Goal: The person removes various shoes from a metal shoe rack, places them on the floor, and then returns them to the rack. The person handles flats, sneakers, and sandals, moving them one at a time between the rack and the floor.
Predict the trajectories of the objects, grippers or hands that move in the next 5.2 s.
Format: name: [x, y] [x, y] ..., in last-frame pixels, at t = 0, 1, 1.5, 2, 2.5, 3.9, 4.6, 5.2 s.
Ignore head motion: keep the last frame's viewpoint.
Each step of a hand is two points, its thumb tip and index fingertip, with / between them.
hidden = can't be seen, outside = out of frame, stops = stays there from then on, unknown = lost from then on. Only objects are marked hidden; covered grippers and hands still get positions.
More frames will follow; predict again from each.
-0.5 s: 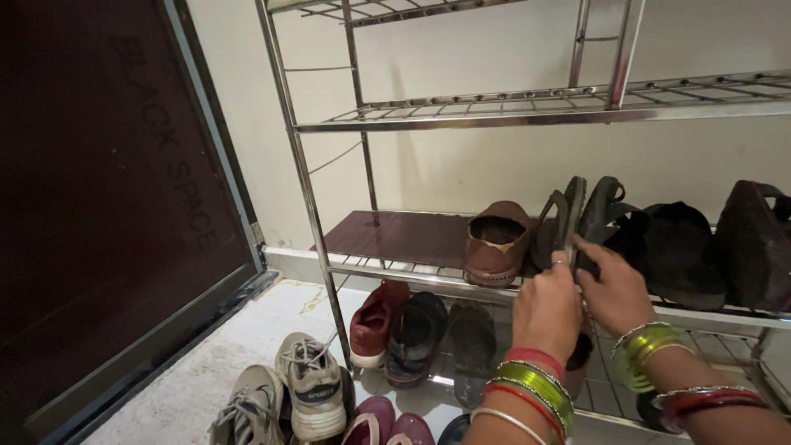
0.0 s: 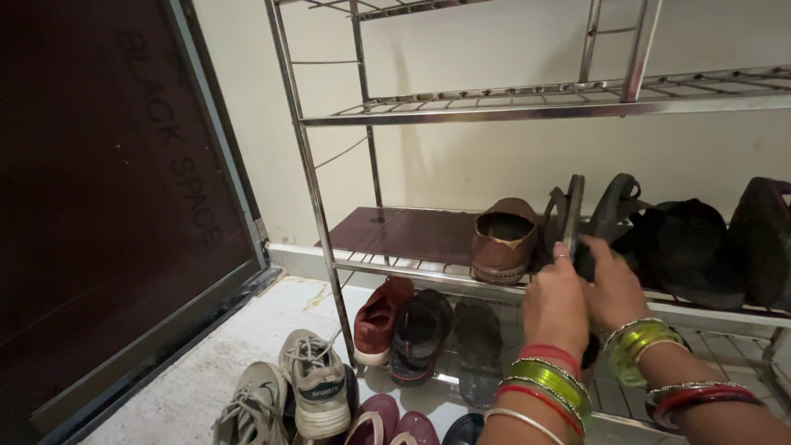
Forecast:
grey-soled flip-flop: [566, 225] [565, 228] [560, 231] [563, 228] [550, 234] [541, 224] [546, 234] [546, 234]
black slipper with grey strap: [609, 220] [611, 259] [610, 264] [638, 222] [617, 228] [577, 233] [592, 240] [588, 241]
black slide slipper: [692, 253] [692, 253] [692, 253] [692, 253] [692, 253] [692, 253] [686, 246] [674, 239]
left hand: [565, 275]/[555, 247] [573, 285]/[560, 253] [569, 285]/[557, 249] [570, 285]/[558, 250] [567, 291]/[559, 254] [584, 297]/[527, 234] [644, 328]/[634, 271] [661, 357]/[654, 291]
right hand: [574, 276]/[585, 239] [620, 336]/[585, 303] [619, 289]/[675, 309] [648, 284]/[691, 278] [682, 283]/[681, 270] [594, 281]/[601, 276] [664, 313]/[666, 269] [683, 325]/[676, 292]

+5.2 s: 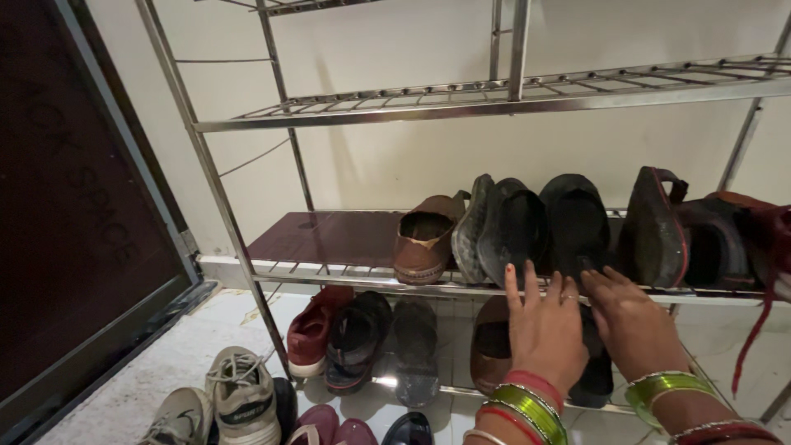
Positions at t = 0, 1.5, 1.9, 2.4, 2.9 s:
left hand: [574, 339]/[566, 277] [591, 334]/[584, 267] [568, 357]/[580, 291] [516, 389]/[537, 345] [531, 381]/[532, 334]
right hand: [594, 306]/[587, 275] [635, 301]/[618, 243] [629, 348]/[617, 281] [604, 416]/[581, 360] [571, 388]/[580, 348]

